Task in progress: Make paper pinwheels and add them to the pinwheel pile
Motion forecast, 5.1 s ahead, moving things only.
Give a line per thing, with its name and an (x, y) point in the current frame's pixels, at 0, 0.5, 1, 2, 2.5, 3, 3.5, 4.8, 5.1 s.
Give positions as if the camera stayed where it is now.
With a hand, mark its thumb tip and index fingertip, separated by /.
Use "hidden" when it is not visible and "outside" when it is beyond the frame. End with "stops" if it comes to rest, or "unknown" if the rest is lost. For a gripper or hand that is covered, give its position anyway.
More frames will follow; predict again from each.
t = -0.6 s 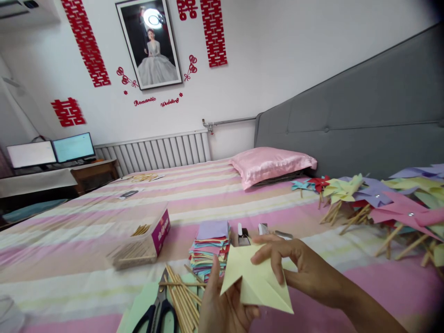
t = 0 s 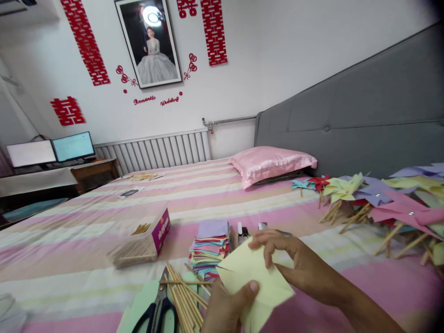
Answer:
yellow pinwheel paper: (254, 282) (228, 269) (236, 269) (251, 275) (253, 279) (251, 277) (252, 281) (231, 269) (232, 270)
left hand: (258, 281)/(249, 250) (234, 259)/(225, 245) (233, 259)/(229, 247) (247, 270)/(249, 255) (251, 274)/(254, 271) (250, 273)/(250, 257) (254, 278)/(254, 265) (229, 263)/(228, 254) (231, 263)/(227, 252)
right hand: (268, 263)/(271, 270) (261, 291)/(238, 276) (249, 288)/(249, 292) (258, 270)/(268, 268) (258, 272)/(267, 273) (256, 267)/(250, 229) (256, 268)/(250, 226) (257, 291)/(240, 282) (254, 288)/(244, 288)

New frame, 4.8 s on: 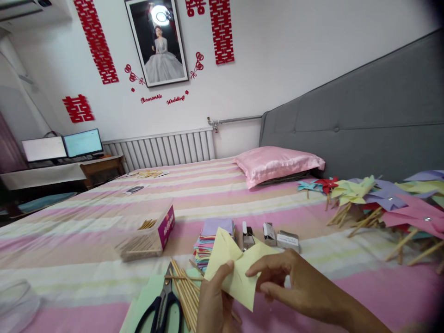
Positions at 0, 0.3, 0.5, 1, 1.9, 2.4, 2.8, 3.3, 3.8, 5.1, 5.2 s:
yellow pinwheel paper: (237, 266) (238, 267) (238, 266) (239, 263) (242, 263) (243, 264) (254, 266) (262, 283) (255, 279) (235, 265) (235, 264)
left hand: (235, 260)/(234, 251) (237, 260)/(232, 249) (238, 259)/(233, 247) (242, 261)/(240, 260) (250, 263)/(246, 261) (245, 259)/(239, 246) (250, 264)/(252, 260) (262, 276)/(265, 270) (256, 270)/(254, 267) (236, 259)/(235, 254) (237, 259)/(234, 258)
right hand: (263, 289)/(246, 279) (260, 286)/(251, 285) (254, 282)/(252, 288) (250, 265)/(255, 272) (250, 258)/(259, 271) (251, 259)/(257, 227) (261, 253)/(260, 225) (267, 279)/(256, 240) (259, 271)/(254, 233) (246, 282)/(248, 287) (244, 276)/(248, 282)

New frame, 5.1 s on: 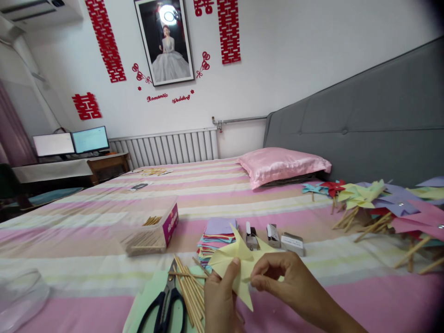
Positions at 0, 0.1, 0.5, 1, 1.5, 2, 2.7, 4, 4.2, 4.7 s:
yellow pinwheel paper: (240, 264) (241, 263) (243, 261) (245, 260) (248, 262) (258, 270) (270, 288) (247, 268) (243, 266) (242, 264)
left hand: (242, 257)/(240, 252) (242, 258)/(239, 256) (247, 258)/(242, 253) (251, 259)/(248, 258) (246, 259)/(243, 254) (255, 265)/(255, 261) (274, 296)/(265, 297) (242, 263)/(239, 268) (239, 261)/(238, 261) (242, 259)/(241, 262)
right hand: (251, 280)/(253, 286) (250, 274)/(254, 281) (253, 262)/(255, 269) (254, 261)/(255, 269) (256, 259)/(261, 247) (263, 263)/(262, 243) (279, 294)/(263, 267) (268, 259)/(263, 249) (268, 297)/(250, 283) (251, 288)/(249, 291)

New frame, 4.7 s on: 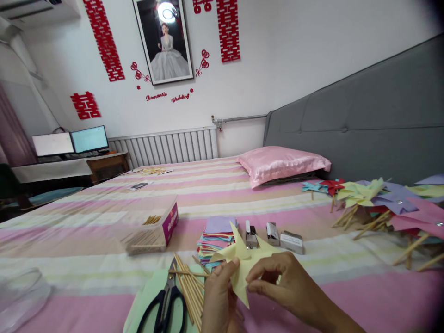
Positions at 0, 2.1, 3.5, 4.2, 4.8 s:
yellow pinwheel paper: (241, 262) hidden (233, 256) (251, 259) (251, 259)
small metal pin: hidden outside hidden (253, 270) (253, 269)
right hand: (250, 286)/(248, 289) (280, 332)/(266, 324) (272, 323)/(256, 328) (259, 270)/(253, 271) (258, 270)/(257, 273)

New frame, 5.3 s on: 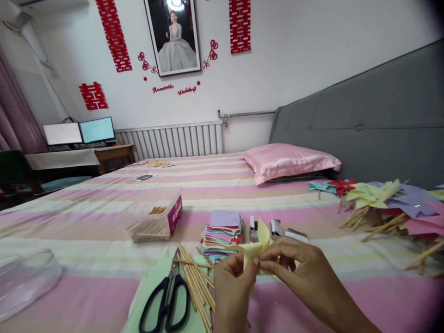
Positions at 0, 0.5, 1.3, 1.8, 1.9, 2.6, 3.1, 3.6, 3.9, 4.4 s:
yellow pinwheel paper: (257, 252) (257, 251) (262, 252) (263, 252) (263, 252) (265, 254) (266, 254) (267, 253) (263, 252) (268, 256)
left hand: (262, 257)/(263, 259) (261, 256)/(262, 260) (263, 256)/(261, 268) (263, 257)/(261, 262) (263, 257)/(261, 260) (265, 261)/(262, 271) (265, 260)/(264, 270) (268, 261)/(263, 267) (264, 257)/(261, 259) (243, 257)/(244, 256)
right hand: (262, 259)/(261, 268) (261, 258)/(263, 268) (260, 256)/(253, 251) (260, 257)/(252, 252) (260, 256)/(252, 251) (262, 260)/(253, 253) (264, 261)/(255, 255) (261, 256)/(257, 253) (262, 258)/(256, 255) (264, 252)/(259, 251)

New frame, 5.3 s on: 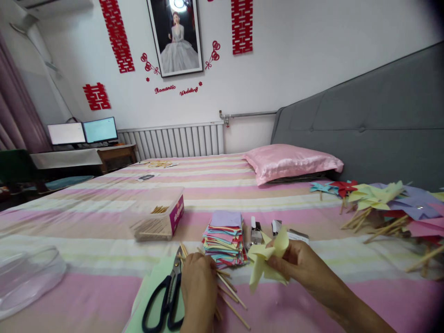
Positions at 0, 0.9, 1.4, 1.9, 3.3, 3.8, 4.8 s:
yellow pinwheel paper: (268, 257) (261, 276) (261, 275) (260, 274) (261, 274) (262, 271) (261, 220)
wooden stick: hidden (243, 258) (250, 267) (250, 268) (251, 269) (255, 271) (249, 252)
left hand: (211, 268)/(218, 269) (245, 261)/(247, 262) (253, 271)/(256, 268) (253, 273)/(257, 270) (253, 274)/(256, 271) (257, 275)/(261, 271) (251, 258)/(257, 261)
right hand: (266, 260)/(264, 255) (265, 271)/(263, 274) (269, 273)/(267, 273) (268, 273)/(265, 273) (269, 275)/(268, 276) (275, 271)/(277, 269) (267, 244)/(263, 249)

